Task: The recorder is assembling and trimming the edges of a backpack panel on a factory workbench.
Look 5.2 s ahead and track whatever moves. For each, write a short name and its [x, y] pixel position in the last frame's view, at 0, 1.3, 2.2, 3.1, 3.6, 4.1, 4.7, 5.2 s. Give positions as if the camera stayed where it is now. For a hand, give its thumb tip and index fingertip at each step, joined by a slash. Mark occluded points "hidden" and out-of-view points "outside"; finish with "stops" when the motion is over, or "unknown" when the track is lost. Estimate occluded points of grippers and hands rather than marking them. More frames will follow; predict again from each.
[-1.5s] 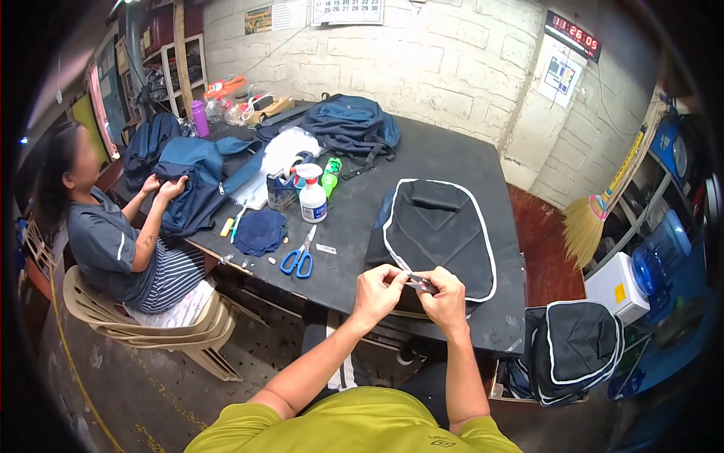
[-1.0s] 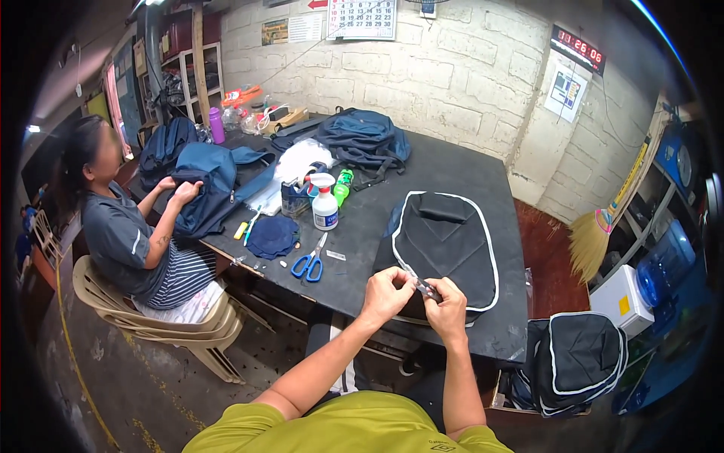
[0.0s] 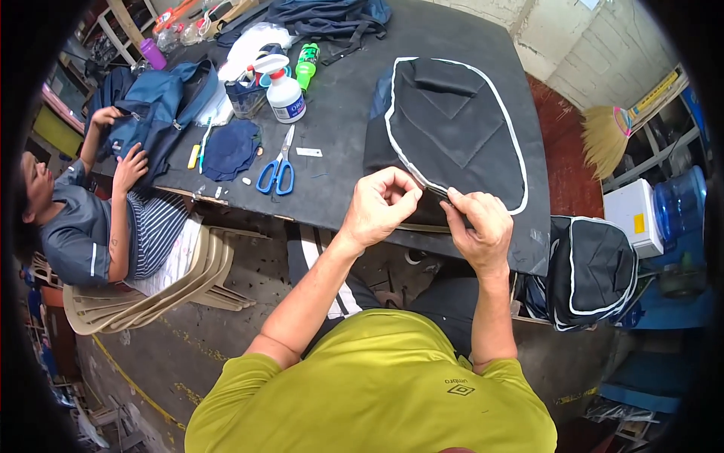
small metal thread snips: [439, 193] [448, 187] [447, 187] [434, 196] [430, 192] [500, 202] [425, 162] [449, 168]
left hand: [417, 191]/[413, 193] [420, 186]/[417, 187] [416, 189]/[415, 191] [412, 189]/[413, 193] [413, 190]/[414, 194] [383, 191]/[387, 207] [393, 156]/[394, 158] [411, 172]/[410, 176]
right hand: [448, 205]/[451, 192] [434, 182]/[438, 184] [430, 186]/[435, 189] [437, 203]/[445, 195] [434, 201]/[443, 194] [474, 202]/[496, 187] [414, 155]/[421, 163] [428, 160]/[428, 175]

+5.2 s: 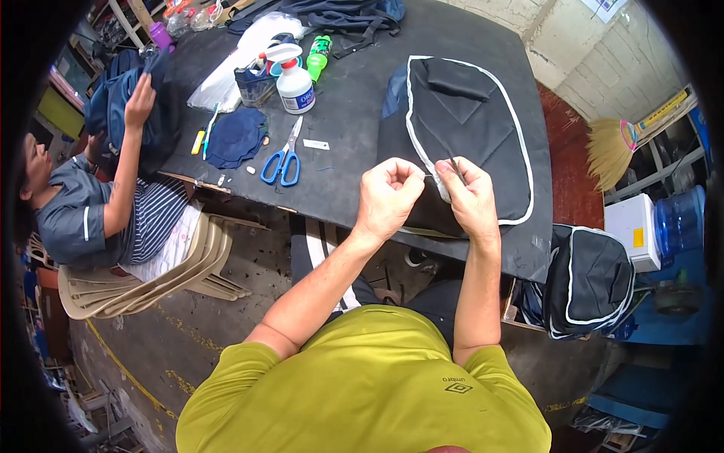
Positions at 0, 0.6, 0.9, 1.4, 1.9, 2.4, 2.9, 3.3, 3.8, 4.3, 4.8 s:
black inside-out backpack with white binding: [460, 140] [461, 144] [462, 145] [461, 145] [466, 146] [457, 135] [426, 127] [431, 128] [428, 130] [463, 123] [462, 134]
small metal thread snips: [458, 171] [487, 184] [455, 213] [452, 210] [539, 207] [548, 179] [522, 181] [506, 194] [518, 118] [542, 185] [511, 204]
left hand: [420, 172]/[419, 176] [426, 241]/[423, 238] [427, 243]/[424, 239] [428, 246]/[423, 240] [422, 243]/[422, 241] [405, 139]/[404, 134] [432, 196]/[454, 176] [428, 223]/[439, 217] [427, 226]/[441, 219] [399, 164]/[414, 154] [448, 190]/[456, 185]
right hand: [438, 162]/[437, 177] [470, 181]/[478, 174] [462, 221]/[468, 206] [457, 215]/[461, 200] [528, 199]/[534, 191] [527, 170]/[532, 177] [504, 170]/[505, 177] [485, 187]/[497, 190] [499, 109]/[508, 118] [521, 164]/[531, 173] [483, 184]/[498, 192]

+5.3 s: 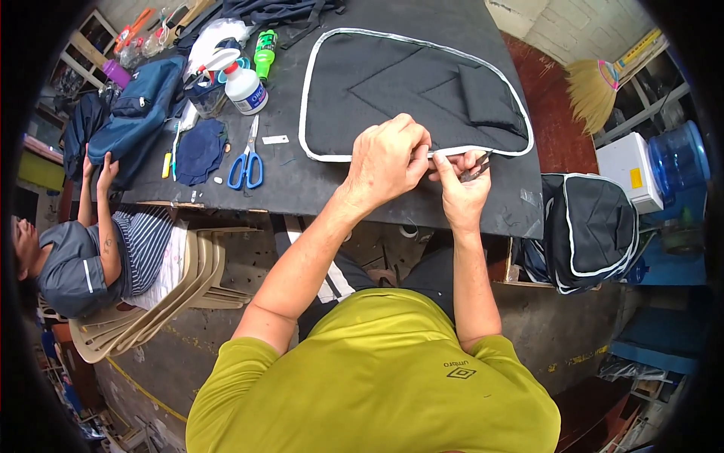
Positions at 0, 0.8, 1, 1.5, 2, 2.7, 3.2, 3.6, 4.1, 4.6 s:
black inside-out backpack with white binding: [409, 97] [409, 110] [409, 110] [410, 110] [411, 108] [377, 85] [373, 85] [385, 103] [398, 131] [401, 133]
small metal thread snips: [476, 169] [456, 189] [455, 191] [447, 191] [493, 142] [552, 193] [516, 131] [485, 90] [499, 164] [502, 169]
left hand: [422, 145]/[421, 142] [419, 178]/[421, 173] [419, 176]/[421, 170] [422, 173]/[422, 170] [413, 196]/[406, 206] [303, 83]/[311, 92] [380, 137]/[378, 148] [321, 150]/[322, 158] [313, 162]/[318, 165] [321, 212]/[304, 167]
right hand: [438, 154]/[462, 160] [449, 182]/[457, 177] [447, 187]/[456, 181] [441, 187]/[449, 182] [469, 153]/[497, 135] [547, 178]/[541, 195] [456, 56]/[468, 67] [464, 90]/[459, 93] [480, 158]/[477, 160] [482, 161]/[480, 161]

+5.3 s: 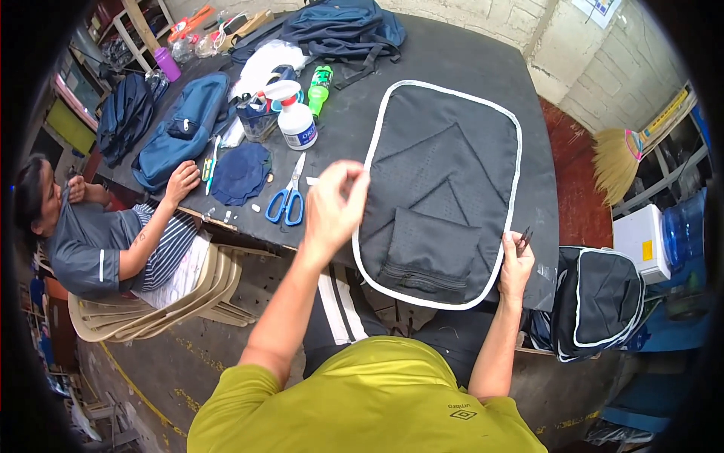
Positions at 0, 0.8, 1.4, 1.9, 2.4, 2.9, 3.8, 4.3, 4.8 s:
black inside-out backpack with white binding: [439, 193] [433, 125] [408, 158] [412, 163] [411, 163] [410, 164] [408, 164] [403, 167] [399, 170]
small metal thread snips: [524, 241] [569, 259] [472, 213] [471, 217] [469, 231] [453, 220] [459, 237] [464, 219] [467, 226]
left hand: [364, 176]/[362, 171] [397, 141]/[406, 154] [442, 241]/[447, 238] [433, 204]/[428, 200] [427, 202]/[423, 203] [429, 204]/[424, 204] [422, 215]/[418, 228] [403, 223]/[418, 244] [407, 230]/[420, 255]
right hand: [507, 233]/[505, 232] [564, 245]/[552, 230] [452, 200]/[447, 206] [449, 205]/[444, 208] [457, 227]/[467, 216] [446, 224]/[458, 212] [446, 231]/[456, 225] [445, 214]/[444, 213] [448, 221]/[448, 222]

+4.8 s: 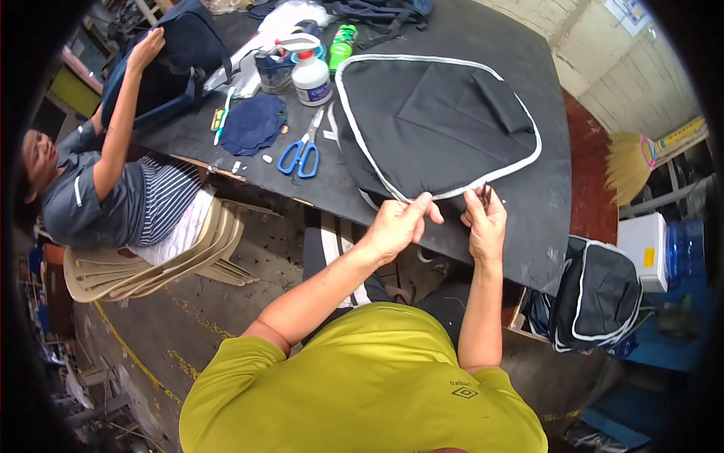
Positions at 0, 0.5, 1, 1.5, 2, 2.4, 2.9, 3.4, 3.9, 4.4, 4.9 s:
black inside-out backpack with white binding: [431, 127] [436, 132] [447, 132] [457, 136] [460, 133] [471, 141] stops
small metal thread snips: [486, 197] [479, 196] [476, 197] [476, 195] [504, 198] [530, 207] [520, 204] [525, 206] [521, 213] [522, 212] [540, 257]
left hand: [427, 193]/[437, 220] [444, 226]/[441, 235] [448, 186]/[447, 182] [444, 184]/[445, 178] [463, 207]/[459, 218] outside outside [484, 370]/[452, 375] [452, 233]/[466, 206] outside outside
right hand: [468, 190]/[468, 190] [458, 188]/[460, 189] [455, 190]/[453, 191] [456, 188]/[454, 191] [493, 189]/[490, 188] [522, 199]/[517, 195] [511, 198]/[508, 195] [517, 198]/[509, 195] [532, 204]/[517, 194] [533, 204]/[528, 194] [531, 200]/[537, 185]

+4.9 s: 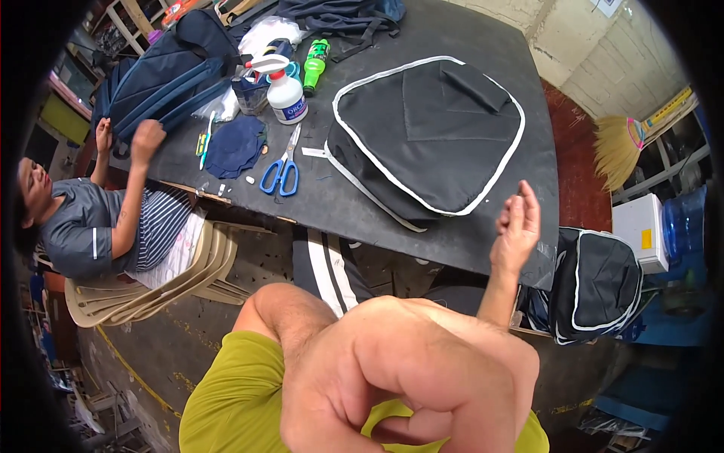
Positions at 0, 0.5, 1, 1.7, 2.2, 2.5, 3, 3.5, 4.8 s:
small metal thread snips: [522, 254] [536, 439] hidden hidden hidden hidden hidden hidden hidden
right hand: [514, 196]/[519, 181] outside/[532, 399] outside outside outside outside/[553, 441] [528, 440]/[546, 416] [525, 422]/[539, 391] [505, 393]/[520, 346]

